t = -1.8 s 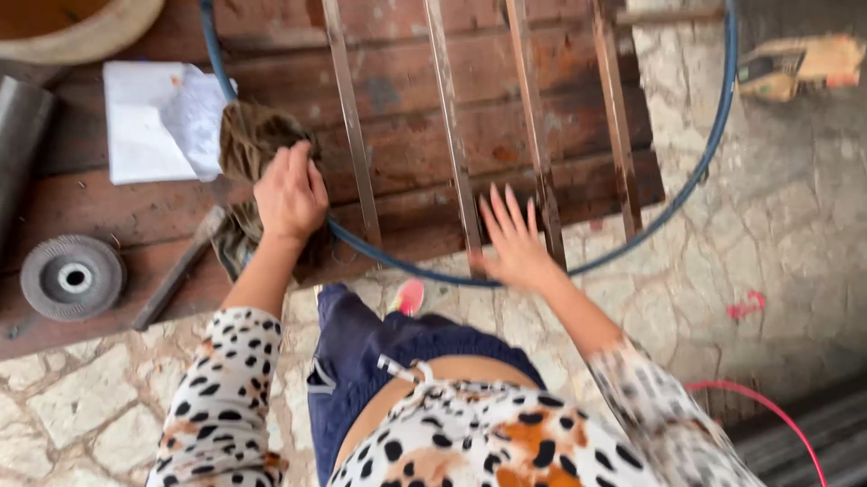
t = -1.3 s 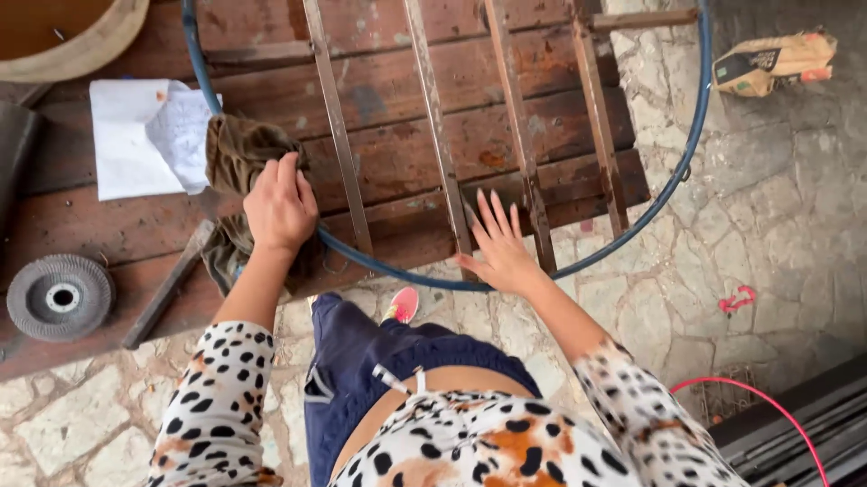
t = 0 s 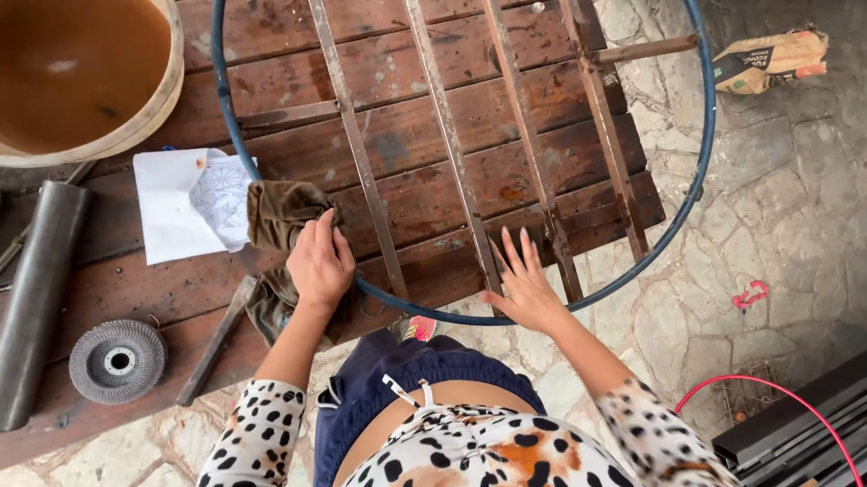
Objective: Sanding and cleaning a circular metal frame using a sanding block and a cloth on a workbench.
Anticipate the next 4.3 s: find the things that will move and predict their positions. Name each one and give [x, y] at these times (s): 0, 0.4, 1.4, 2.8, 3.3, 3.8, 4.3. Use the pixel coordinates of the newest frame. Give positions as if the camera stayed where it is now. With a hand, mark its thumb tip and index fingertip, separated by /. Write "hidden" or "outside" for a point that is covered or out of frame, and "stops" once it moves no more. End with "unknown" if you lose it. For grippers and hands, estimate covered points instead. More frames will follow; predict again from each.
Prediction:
right hand: [476, 299]/[490, 244] [481, 289]/[493, 237] [485, 280]/[498, 227] [476, 290]/[489, 225] [493, 303]/[496, 237] [485, 306]/[489, 240] [482, 284]/[506, 231]

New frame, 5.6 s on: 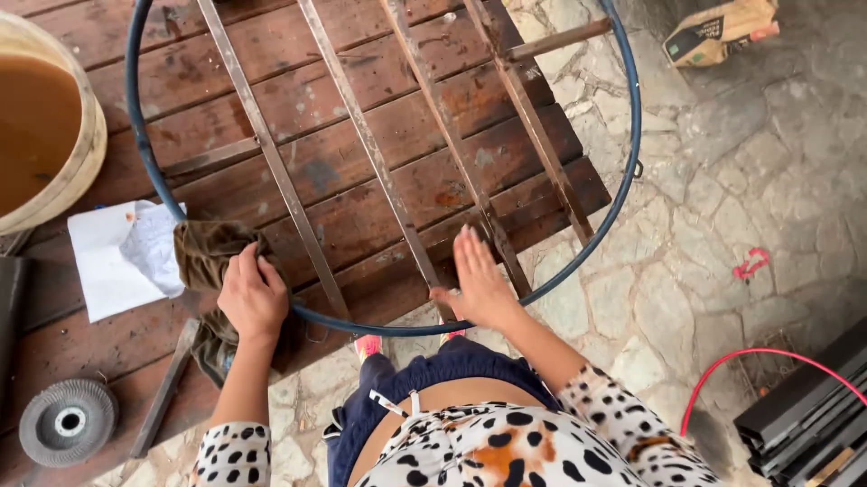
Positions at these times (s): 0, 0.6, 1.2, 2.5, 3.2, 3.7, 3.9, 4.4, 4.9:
dark sandpaper piece: [474, 252] [474, 254] [472, 253] [462, 254] [555, 237] [631, 235] [638, 234] [660, 208] [675, 203]
olive-brown cloth rag: [217, 277] [220, 280] [219, 279] [219, 278] [231, 282] [452, 206] [447, 209] [455, 222] [422, 263]
left hand: [256, 257]/[253, 244] [257, 257]/[256, 244] [257, 258]/[254, 245] [258, 259]/[256, 244] [250, 261]/[232, 248] [487, 258]/[473, 208] [478, 244]/[455, 199] [472, 255]/[475, 222] [401, 310]/[400, 293]
right hand: [427, 298]/[458, 240] [431, 299]/[462, 241] [435, 299]/[458, 238] [450, 280]/[447, 244] [560, 244]/[562, 220] [633, 236]/[628, 219] [640, 237]/[635, 220] [659, 208]/[651, 194] [675, 203]/[667, 187]

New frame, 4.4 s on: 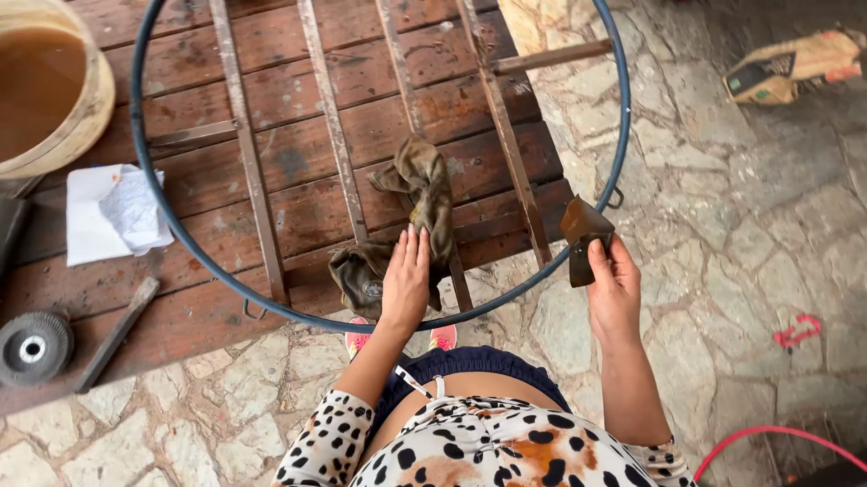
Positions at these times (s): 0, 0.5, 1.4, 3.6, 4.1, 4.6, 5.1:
dark sandpaper piece: [585, 239] [597, 232] [605, 267] outside outside stops
olive-brown cloth rag: [406, 227] [349, 261] [357, 249] hidden outside [176, 427] [308, 326]
left hand: [420, 263]/[425, 230] [317, 302]/[320, 285] [407, 264]/[400, 261] unknown
right hand: [594, 240]/[590, 225] [608, 237]/[605, 219] [622, 275]/[618, 256] outside outside [231, 373]/[245, 361] [323, 291]/[307, 258]

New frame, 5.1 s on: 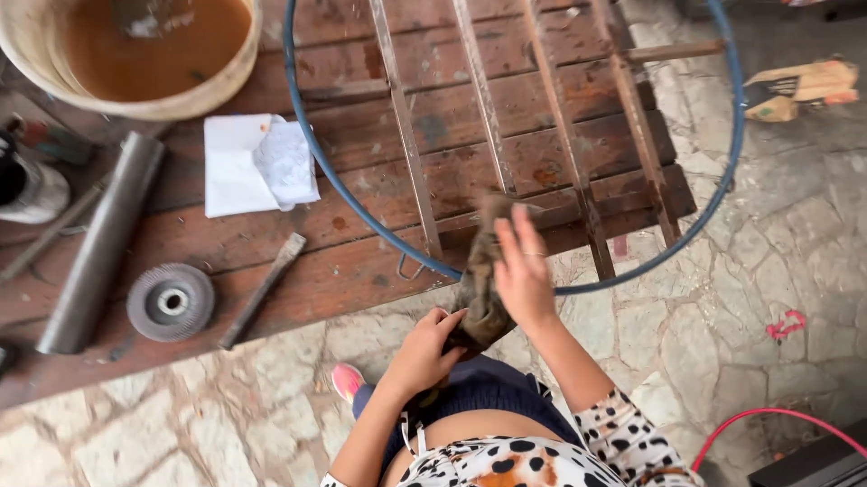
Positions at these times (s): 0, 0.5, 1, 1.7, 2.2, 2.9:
olive-brown cloth rag: [481, 291] [476, 301] [477, 301] [485, 296] [474, 335] outside
left hand: [460, 350]/[465, 310] [467, 336]/[466, 298] [468, 342]/[460, 308] [473, 336]/[466, 306] [430, 375]/[434, 334] outside
right hand: [496, 259]/[496, 224] [476, 261]/[453, 246] [476, 259]/[452, 244] [481, 254]/[476, 223] [517, 293]/[498, 270] [426, 257]/[410, 233]

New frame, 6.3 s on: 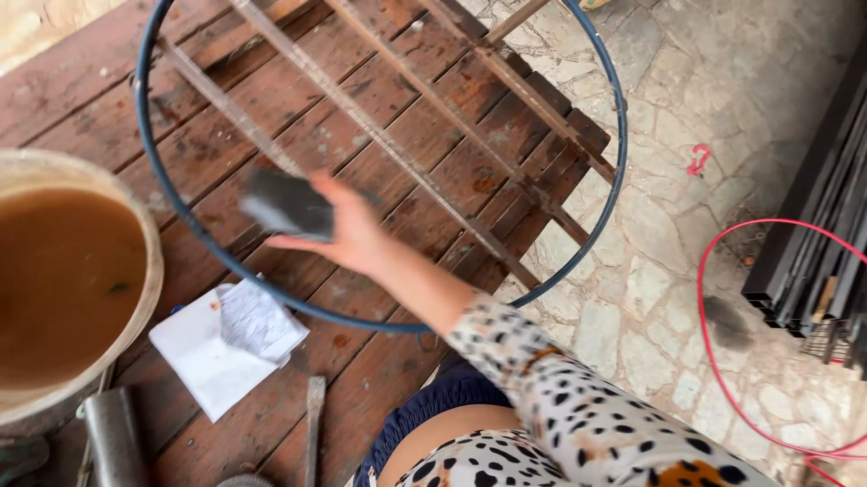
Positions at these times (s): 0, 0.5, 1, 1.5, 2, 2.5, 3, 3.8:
dark sandpaper piece: [287, 206] [596, 155] [649, 115] [631, 138] [550, 177] stops
olive-brown cloth rag: hidden hidden [454, 393] [425, 365] [424, 367] [430, 365] stops
right hand: [298, 169]/[295, 180] [633, 131]/[600, 142] [698, 99]/[649, 101] [672, 116]/[638, 127] [558, 202]/[544, 185] [550, 204]/[540, 182] [552, 200]/[544, 178] [553, 193]/[542, 177]

